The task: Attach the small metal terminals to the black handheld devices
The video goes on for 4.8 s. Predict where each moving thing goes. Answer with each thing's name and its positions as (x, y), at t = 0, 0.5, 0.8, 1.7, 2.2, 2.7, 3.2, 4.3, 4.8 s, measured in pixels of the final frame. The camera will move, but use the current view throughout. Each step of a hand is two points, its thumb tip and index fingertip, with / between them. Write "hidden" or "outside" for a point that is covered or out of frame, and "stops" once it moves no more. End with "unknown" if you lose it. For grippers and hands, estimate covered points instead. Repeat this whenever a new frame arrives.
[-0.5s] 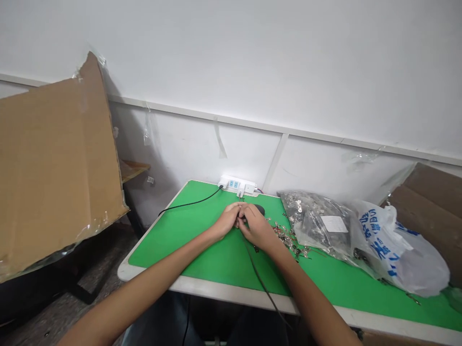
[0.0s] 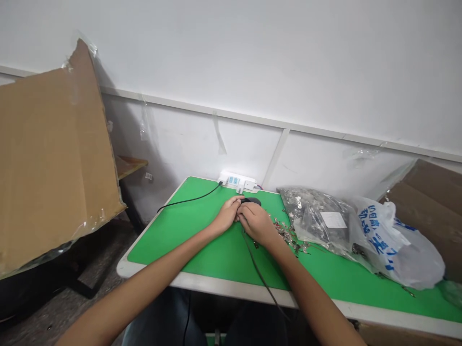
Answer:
black handheld device: (249, 204) (247, 201) (248, 199) (247, 195) (245, 192) (249, 192) (249, 194) (258, 207) (256, 209)
left hand: (244, 199)/(246, 198) (240, 200)/(242, 198) (239, 201)/(243, 199) (240, 198)/(243, 194) (243, 195)/(241, 190) (248, 195)/(244, 191) (248, 197)/(245, 194) (255, 205)/(257, 199) (261, 222)/(260, 199)
right hand: (241, 214)/(236, 215) (239, 214)/(234, 215) (238, 214)/(232, 214) (244, 213)/(237, 214) (247, 210)/(242, 203) (256, 197)/(260, 184) (258, 196)/(264, 184) (268, 194)/(261, 191) (265, 196)/(258, 196)

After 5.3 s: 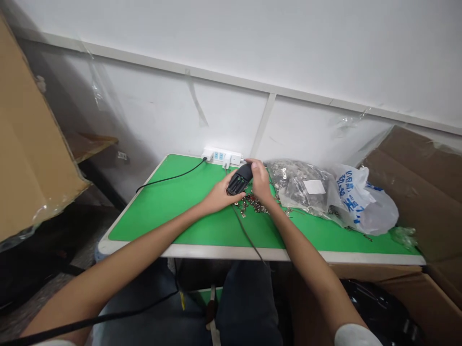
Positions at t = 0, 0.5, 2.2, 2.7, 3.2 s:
black handheld device: (240, 180) (245, 184) (212, 189) (204, 191) (196, 189)
left hand: (246, 194)/(240, 169) (246, 207)/(245, 175) (218, 197)/(203, 194) (211, 197)/(199, 192) (200, 197)/(187, 190)
right hand: (253, 162)/(245, 162) (263, 160)/(245, 171) unknown

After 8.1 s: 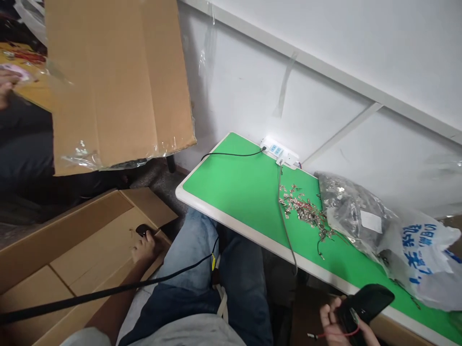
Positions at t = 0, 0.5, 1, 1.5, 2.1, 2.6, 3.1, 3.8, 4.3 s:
black handheld device: (145, 233) (156, 232) (170, 231) hidden hidden hidden hidden hidden hidden
black handheld device with red wire: hidden (337, 285) (336, 232) (292, 180) (295, 175) (305, 186) (293, 173) (280, 156) (280, 156)

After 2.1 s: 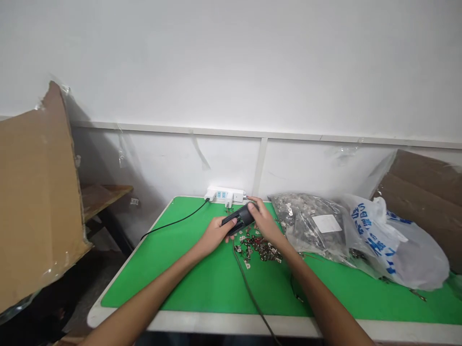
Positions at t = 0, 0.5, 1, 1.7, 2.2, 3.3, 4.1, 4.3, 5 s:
black handheld device with red wire: (239, 219) (254, 226) (236, 218) (221, 206) (222, 206) (223, 208) (231, 215) (234, 217) (240, 221)
small metal terminal: hidden hidden hidden hidden hidden (255, 212) (238, 219) (238, 220) hidden
left hand: (238, 218)/(237, 229) (245, 237)/(240, 225) (233, 225)/(236, 208) (226, 206)/(219, 205) (226, 207)/(220, 208) (225, 208)/(221, 204) (234, 216)/(233, 208) (236, 219)/(236, 213) (234, 233)/(241, 223)
right hand: (250, 202)/(247, 198) (263, 199)/(249, 216) (254, 205)/(249, 216) (249, 239)/(247, 240) (253, 232)/(244, 233) (261, 218)/(252, 212) (241, 221)/(241, 221) stops

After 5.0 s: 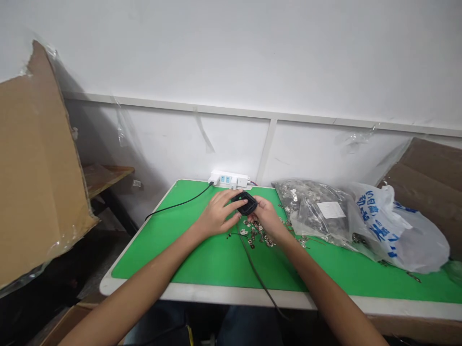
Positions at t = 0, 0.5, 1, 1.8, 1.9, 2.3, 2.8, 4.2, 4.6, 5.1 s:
black handheld device with red wire: (245, 203) (245, 215) (233, 204) (239, 210) stops
left hand: (238, 214)/(246, 205) (244, 232)/(250, 207) (227, 189)/(241, 200) (236, 199)/(242, 205) (237, 200)/(242, 207) (234, 195)/(242, 209) (237, 196)/(241, 205) (240, 199)/(242, 210) (240, 201)/(243, 202) (242, 228)/(245, 201)
right hand: (244, 201)/(246, 206) (243, 215)/(243, 214) (245, 204)/(245, 207) (246, 212)/(245, 216) (247, 213)/(245, 217) (246, 211)/(247, 214) (246, 212)/(248, 215) (249, 215)/(247, 217) (246, 212)/(245, 218) (240, 210)/(240, 210)

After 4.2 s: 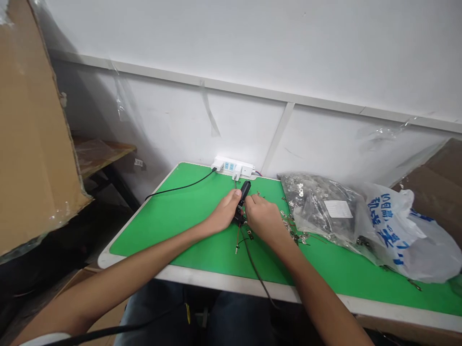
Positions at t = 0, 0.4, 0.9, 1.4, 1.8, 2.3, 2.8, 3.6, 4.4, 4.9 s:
black handheld device with red wire: (242, 203) (242, 200) (243, 200) (242, 205) (241, 205) (238, 202) (239, 205) (235, 204) (222, 189) (237, 213)
left hand: (243, 189)/(244, 199) (243, 191)/(246, 192) (243, 220)/(248, 191) (240, 225)/(249, 194) (238, 224)/(247, 190) (233, 223)/(243, 189) (233, 224)/(245, 191) (230, 223)/(241, 192) (214, 199)/(226, 177) (231, 235)/(246, 198)
right hand: (251, 205)/(248, 207) (247, 203)/(246, 208) (242, 201)/(242, 200) (241, 202)/(241, 202) (242, 202)/(241, 201) (240, 201)/(238, 203) (240, 202)/(238, 202) (234, 208)/(235, 211) (238, 205)/(243, 214) (233, 211)/(235, 213)

